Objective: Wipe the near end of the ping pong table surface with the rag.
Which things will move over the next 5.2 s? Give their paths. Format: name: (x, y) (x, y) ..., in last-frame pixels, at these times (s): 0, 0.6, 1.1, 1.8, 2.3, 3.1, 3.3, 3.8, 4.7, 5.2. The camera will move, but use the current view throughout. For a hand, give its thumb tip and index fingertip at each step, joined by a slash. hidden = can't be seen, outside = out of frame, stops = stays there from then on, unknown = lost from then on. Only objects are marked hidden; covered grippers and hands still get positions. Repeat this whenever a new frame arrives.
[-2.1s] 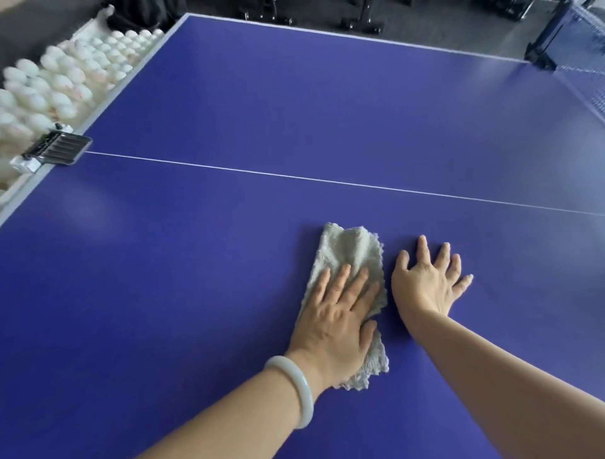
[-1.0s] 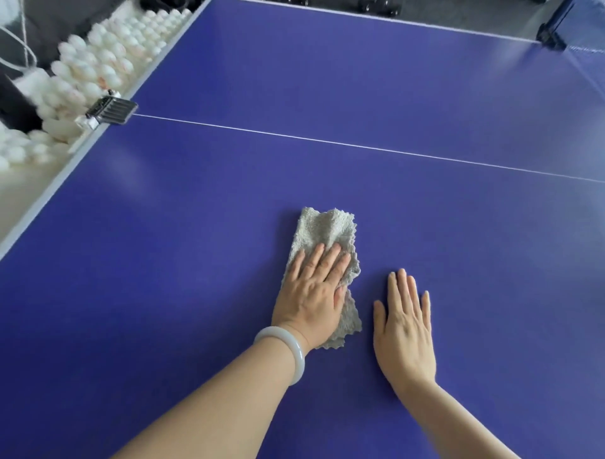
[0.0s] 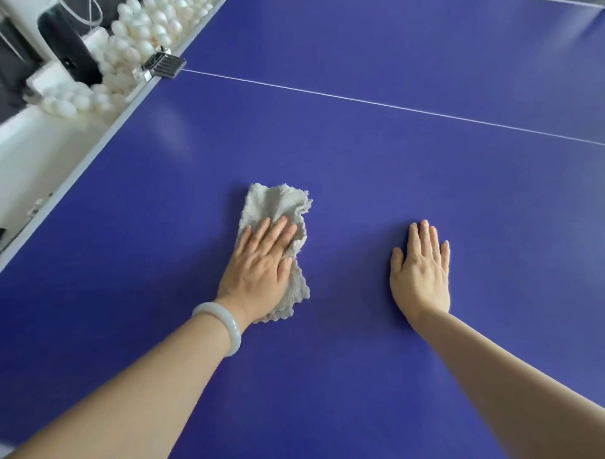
gray cleaning rag: (274, 251) (260, 301) (258, 299) (137, 348) (127, 385) outside (109, 416) outside outside outside
left hand: (285, 256)/(289, 225) (271, 311)/(275, 274) (274, 309)/(274, 272) (164, 352)/(156, 313) (147, 390)/(152, 342) outside (135, 424)/(122, 373) (19, 376)/(13, 333) outside outside
right hand: (403, 250)/(420, 225) (397, 250)/(416, 226) (337, 338)/(353, 301) (337, 339)/(353, 303) (336, 342)/(355, 306) (207, 352)/(233, 315) (188, 357)/(230, 316) (188, 358)/(230, 315) (94, 395)/(122, 346) (91, 396)/(119, 346)

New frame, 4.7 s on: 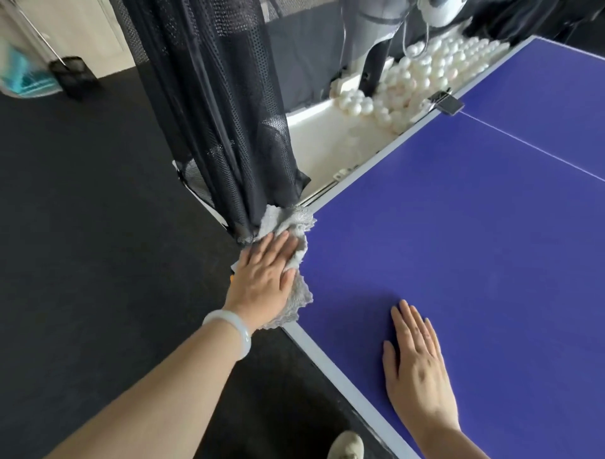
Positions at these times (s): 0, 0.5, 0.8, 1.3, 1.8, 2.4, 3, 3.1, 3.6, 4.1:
gray cleaning rag: (278, 267) (279, 270) (283, 282) (345, 323) (360, 280) (355, 278) (349, 236) (360, 217) (376, 232) (362, 274)
left hand: (289, 265)/(290, 237) (292, 269)/(279, 242) (304, 286)/(284, 258) (370, 337)/(358, 297) (342, 256)/(353, 234) (300, 241)/(294, 216) (300, 240)/(294, 217) (299, 240)/(295, 217) (299, 241)/(292, 219) (296, 246)/(299, 225)
right hand: (390, 342)/(397, 314) (388, 341)/(395, 313) (388, 343)/(396, 313) (392, 341)/(395, 314) (398, 339)/(396, 311) (326, 260)/(321, 229) (314, 223)/(305, 200) (337, 192)/(342, 167) (363, 214)/(357, 191) (360, 261)/(348, 225)

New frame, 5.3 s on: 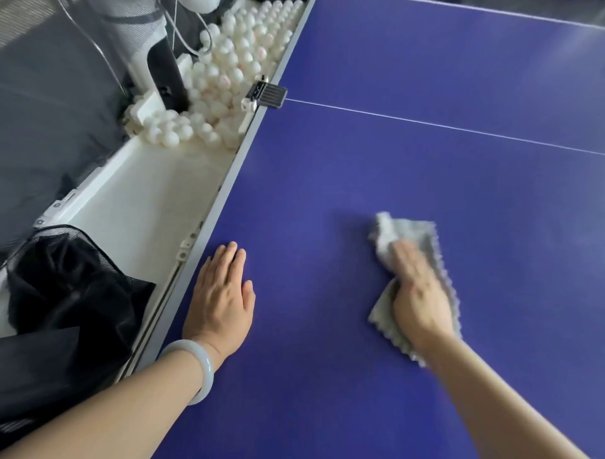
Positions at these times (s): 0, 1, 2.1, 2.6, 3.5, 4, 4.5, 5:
gray cleaning rag: (416, 284) (358, 234) (270, 210) (316, 199) (288, 142) (292, 152) (343, 126) (413, 166)
left hand: (245, 281)/(239, 250) (248, 282)/(242, 250) (246, 282)/(239, 256) (244, 220)/(238, 199) (241, 198)/(229, 193) (239, 198)/(228, 187) (239, 199)/(224, 178) (236, 202)/(224, 184)
right hand: (412, 273)/(395, 243) (357, 220)/(345, 196) (260, 203)/(241, 180) (311, 190)/(287, 171) (282, 136)/(262, 122) (283, 143)/(262, 128) (339, 119)/(333, 105) (413, 160)/(407, 141)

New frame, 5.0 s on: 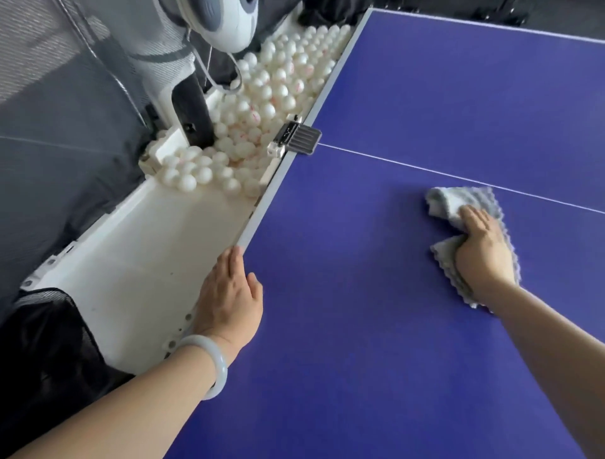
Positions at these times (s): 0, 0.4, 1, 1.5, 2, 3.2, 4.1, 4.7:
gray cleaning rag: (475, 246) (412, 315) (529, 355) (573, 383) (499, 413) outside outside outside
left hand: (247, 275)/(236, 249) (251, 277)/(238, 253) (361, 337)/(355, 299) (360, 340)/(355, 301) (360, 340)/(354, 299) (522, 352)/(510, 307) (521, 353)/(509, 309) (536, 357)/(511, 310)
right hand: (476, 240)/(468, 212) (413, 304)/(388, 270) (537, 353)/(523, 307) (585, 379)/(557, 336) (507, 407)/(473, 354) outside outside outside

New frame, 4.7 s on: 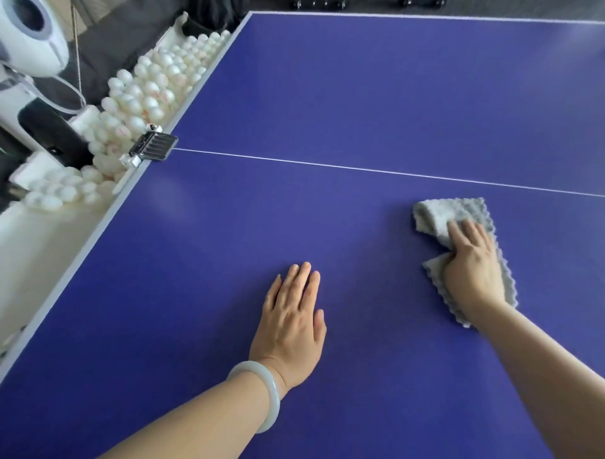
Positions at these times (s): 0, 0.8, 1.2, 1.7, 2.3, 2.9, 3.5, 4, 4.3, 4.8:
gray cleaning rag: (468, 257) (508, 236) (405, 316) (377, 402) (513, 398) (495, 431) outside outside outside outside
left hand: (317, 308)/(313, 272) (313, 306)/(308, 271) (312, 306)/(309, 272) (313, 303)/(309, 269) (370, 375)/(361, 325) (370, 378)/(364, 331) (358, 368)/(363, 329) outside/(268, 413) outside/(265, 412) outside/(263, 415)
right hand: (464, 260)/(454, 233) (489, 239)/(502, 212) (395, 317)/(377, 278) (342, 427)/(340, 360) (509, 406)/(486, 344) (473, 448)/(466, 380) outside/(415, 438) outside/(419, 417) outside outside

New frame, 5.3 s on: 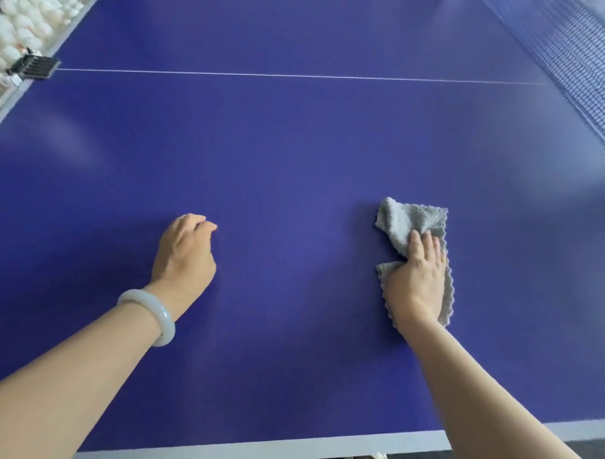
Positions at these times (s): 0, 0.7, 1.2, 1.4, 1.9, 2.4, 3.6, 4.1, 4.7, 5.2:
gray cleaning rag: (416, 263) (507, 284) (492, 270) (402, 294) (493, 231) (491, 182) (448, 163) (386, 111) (416, 119) (558, 167)
left hand: (194, 249)/(203, 227) (335, 244)/(331, 214) (334, 241)/(331, 213) (335, 243)/(332, 215) (349, 222)/(343, 211) (372, 182)/(360, 162) (373, 173)/(359, 173) (366, 125)/(349, 118) (361, 133)/(347, 116) (368, 138)/(363, 127)
right hand: (400, 265)/(421, 230) (484, 283)/(513, 249) (466, 270)/(496, 238) (376, 311)/(379, 266) (490, 226)/(491, 201) (489, 177)/(487, 163) (451, 166)/(442, 141) (371, 111)/(365, 98) (396, 126)/(416, 96) (546, 169)/(569, 146)

